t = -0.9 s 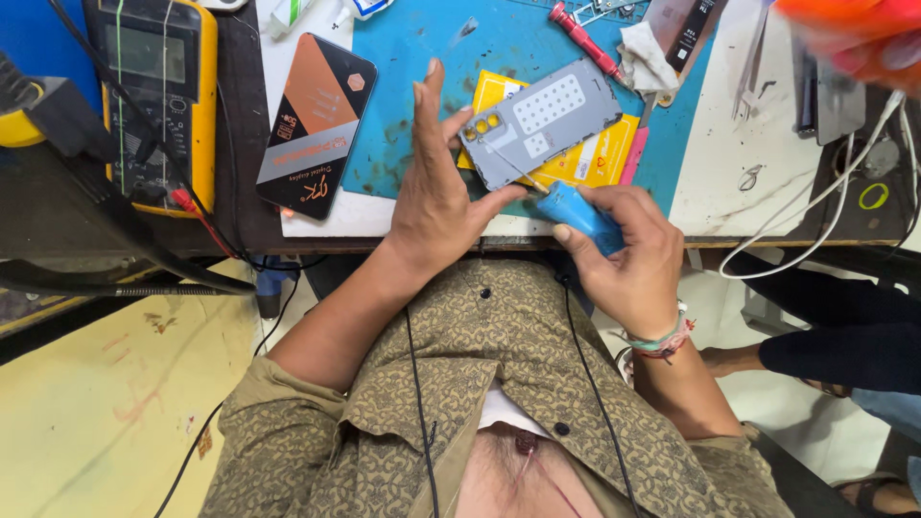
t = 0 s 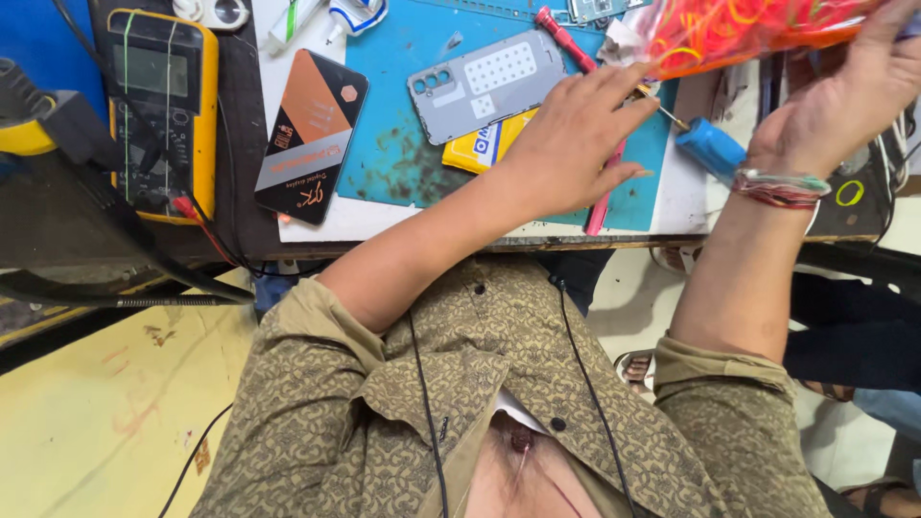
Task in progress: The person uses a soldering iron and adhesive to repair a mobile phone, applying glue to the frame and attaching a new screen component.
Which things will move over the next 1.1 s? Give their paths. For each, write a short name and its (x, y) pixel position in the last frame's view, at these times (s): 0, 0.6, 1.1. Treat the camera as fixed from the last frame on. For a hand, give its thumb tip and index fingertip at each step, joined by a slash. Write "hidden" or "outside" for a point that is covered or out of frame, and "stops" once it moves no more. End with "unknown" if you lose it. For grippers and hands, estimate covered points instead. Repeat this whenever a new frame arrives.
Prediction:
plastic bag of orange rubber bands: (755, 29) (512, 87) (495, 116)
left hand: (642, 170)/(656, 85) (465, 85)/(467, 42) (467, 136)/(456, 101)
right hand: outside (698, 127)/(740, 81) (634, 153)/(669, 139)

